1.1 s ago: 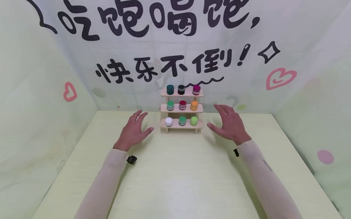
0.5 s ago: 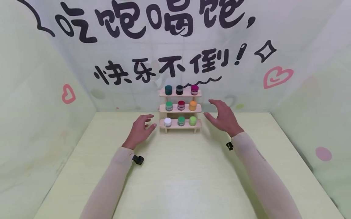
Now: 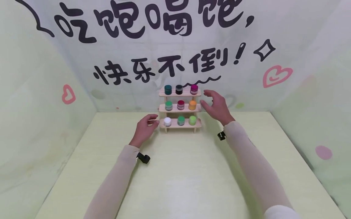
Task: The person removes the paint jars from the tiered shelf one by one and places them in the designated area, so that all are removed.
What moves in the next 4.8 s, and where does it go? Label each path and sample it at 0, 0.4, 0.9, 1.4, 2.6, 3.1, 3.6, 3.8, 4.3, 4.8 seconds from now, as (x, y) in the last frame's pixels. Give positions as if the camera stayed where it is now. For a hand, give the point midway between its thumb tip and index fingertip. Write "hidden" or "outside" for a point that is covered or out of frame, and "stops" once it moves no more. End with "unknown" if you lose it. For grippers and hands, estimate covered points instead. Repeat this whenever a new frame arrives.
magenta paint jar: (194, 89) (194, 89) (194, 90) (195, 89) (191, 105) (186, 117) (178, 130) (174, 135) (170, 142) (168, 144)
right hand: (204, 96) (200, 89) (196, 87) (194, 88) (191, 103) (186, 117) (177, 131) (174, 136) (170, 144) (168, 146)

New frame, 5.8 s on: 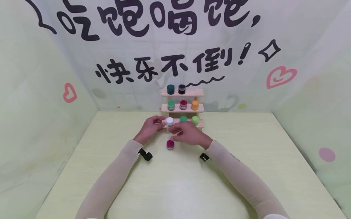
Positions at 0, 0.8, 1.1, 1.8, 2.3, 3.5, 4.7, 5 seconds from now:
black paint jar: (182, 89) (182, 89) (182, 89) (182, 89) (182, 89) (182, 89) (184, 97) (183, 101)
right hand: (170, 136) (176, 113) (179, 107) (183, 97) (186, 91) (182, 87) (184, 95) (183, 100)

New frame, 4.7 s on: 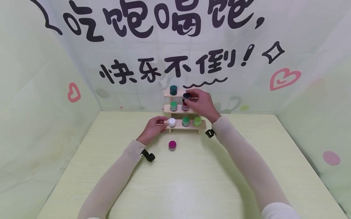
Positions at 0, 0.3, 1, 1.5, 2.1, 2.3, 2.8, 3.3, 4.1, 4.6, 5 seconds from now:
black paint jar: (186, 98) (185, 102) (185, 113) (186, 121) (187, 131) (187, 134) (186, 142) stops
right hand: (186, 96) (186, 101) (185, 113) (186, 121) (187, 132) (187, 136) (185, 143) (185, 145) (184, 141) (183, 131) (181, 121)

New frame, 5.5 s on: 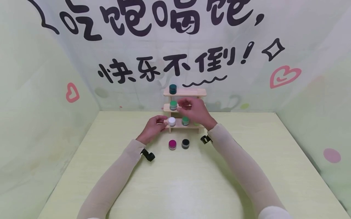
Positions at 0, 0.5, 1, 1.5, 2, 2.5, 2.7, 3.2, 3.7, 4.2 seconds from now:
dark teal paint jar: (173, 89) (173, 89) (173, 89) (173, 89) (175, 90) (180, 93) (182, 95) (183, 103) (190, 112) (194, 121)
right hand: (178, 106) (179, 96) (176, 87) (172, 86) (174, 87) (179, 90) (181, 93) (183, 101) (189, 111) (194, 120)

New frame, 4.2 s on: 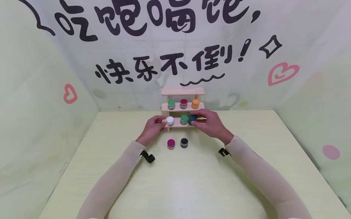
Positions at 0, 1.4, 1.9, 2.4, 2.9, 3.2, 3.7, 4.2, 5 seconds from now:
dark teal paint jar: (192, 120) (196, 141) stops
right hand: (191, 119) (196, 142) (196, 143) (196, 134) (197, 125) (197, 118) (200, 108) (198, 102) (195, 103)

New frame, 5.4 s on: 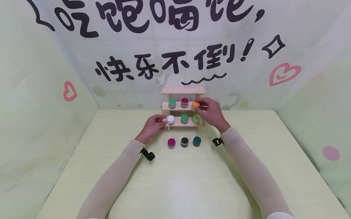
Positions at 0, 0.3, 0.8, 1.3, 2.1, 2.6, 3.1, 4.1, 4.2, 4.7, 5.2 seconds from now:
orange paint jar: (195, 106) (194, 109) (190, 118) (184, 129) (178, 144) (174, 153) (171, 156) stops
right hand: (196, 104) (194, 108) (190, 118) (184, 130) (177, 145) (173, 154) (171, 157) (174, 147) (173, 146) (175, 131) (179, 116)

